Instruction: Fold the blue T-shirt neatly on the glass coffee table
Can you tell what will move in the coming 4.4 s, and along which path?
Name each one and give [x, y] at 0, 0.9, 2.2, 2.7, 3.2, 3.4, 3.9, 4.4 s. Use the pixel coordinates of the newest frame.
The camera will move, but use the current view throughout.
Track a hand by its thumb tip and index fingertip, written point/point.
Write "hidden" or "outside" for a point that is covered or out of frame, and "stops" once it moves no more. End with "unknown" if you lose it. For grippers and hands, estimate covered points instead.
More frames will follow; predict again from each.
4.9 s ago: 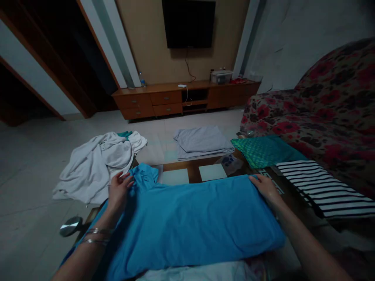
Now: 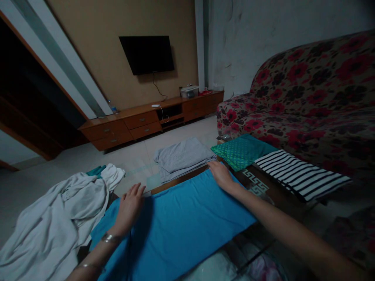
blue T-shirt: [176, 225] [184, 231] [172, 259] outside outside outside outside outside
left hand: [141, 197]/[145, 187] [173, 244]/[170, 223] outside outside outside outside outside outside

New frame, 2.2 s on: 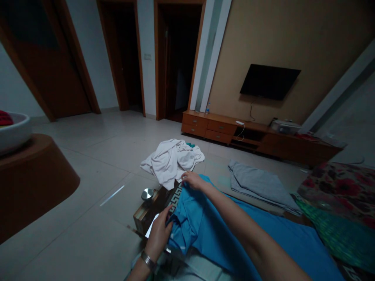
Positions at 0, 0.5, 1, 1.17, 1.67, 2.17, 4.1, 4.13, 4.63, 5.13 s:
blue T-shirt: [246, 238] [221, 238] [226, 239] [229, 240] [225, 241] [226, 238] [238, 245] [238, 244] [228, 235] [223, 232]
left hand: [170, 223]/[172, 207] [150, 212]/[152, 207] [163, 214]/[166, 211] [167, 222]/[174, 219] [160, 214]/[160, 216] [159, 202]/[158, 204] unknown
right hand: [190, 182]/[184, 183] [193, 172]/[189, 171] [181, 184]/[176, 186] [183, 184]/[179, 186] [180, 187]/[177, 185] [183, 182]/[183, 180] [199, 206]/[191, 197] [200, 200]/[193, 192] [212, 177]/[211, 173] [199, 164]/[199, 163]

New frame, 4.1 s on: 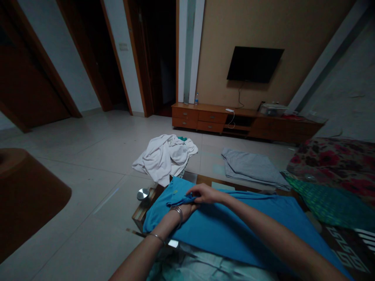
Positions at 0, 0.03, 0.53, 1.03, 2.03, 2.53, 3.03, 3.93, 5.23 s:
blue T-shirt: [234, 228] [234, 227] [226, 220] [221, 218] [225, 218] [223, 219] [229, 219] [251, 221] [241, 223]
right hand: [195, 198]/[186, 191] [195, 192]/[187, 186] [205, 168]/[204, 164] [192, 157]/[192, 156] [203, 165]/[207, 166] [189, 158]/[191, 156] [192, 158]/[190, 154] [217, 208]/[213, 206] [215, 204]/[218, 188]

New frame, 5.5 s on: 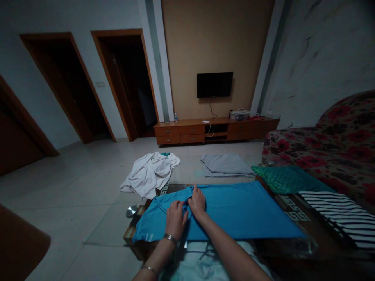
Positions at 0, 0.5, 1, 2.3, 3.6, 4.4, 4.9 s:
blue T-shirt: [217, 211] [219, 211] [220, 212] [221, 215] [223, 211] [206, 208] [206, 208]
left hand: [183, 211]/[183, 203] [183, 220]/[189, 215] [186, 211]/[185, 199] [188, 221]/[192, 211] unknown
right hand: [193, 199]/[195, 185] [204, 193]/[201, 188] [195, 196]/[195, 191] [191, 194]/[188, 190] [200, 189]/[197, 188] [211, 184]/[207, 182] [260, 183]/[258, 178]

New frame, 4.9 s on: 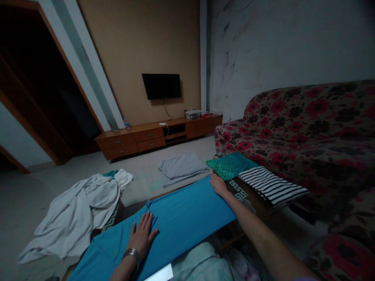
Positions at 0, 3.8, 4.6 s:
blue T-shirt: [167, 226] [156, 249] [155, 246]
left hand: [155, 229]/[152, 215] [132, 232]/[132, 222] [117, 255]/[103, 260]
right hand: [211, 180]/[210, 176] [131, 265]/[122, 261] [190, 216]/[197, 212]

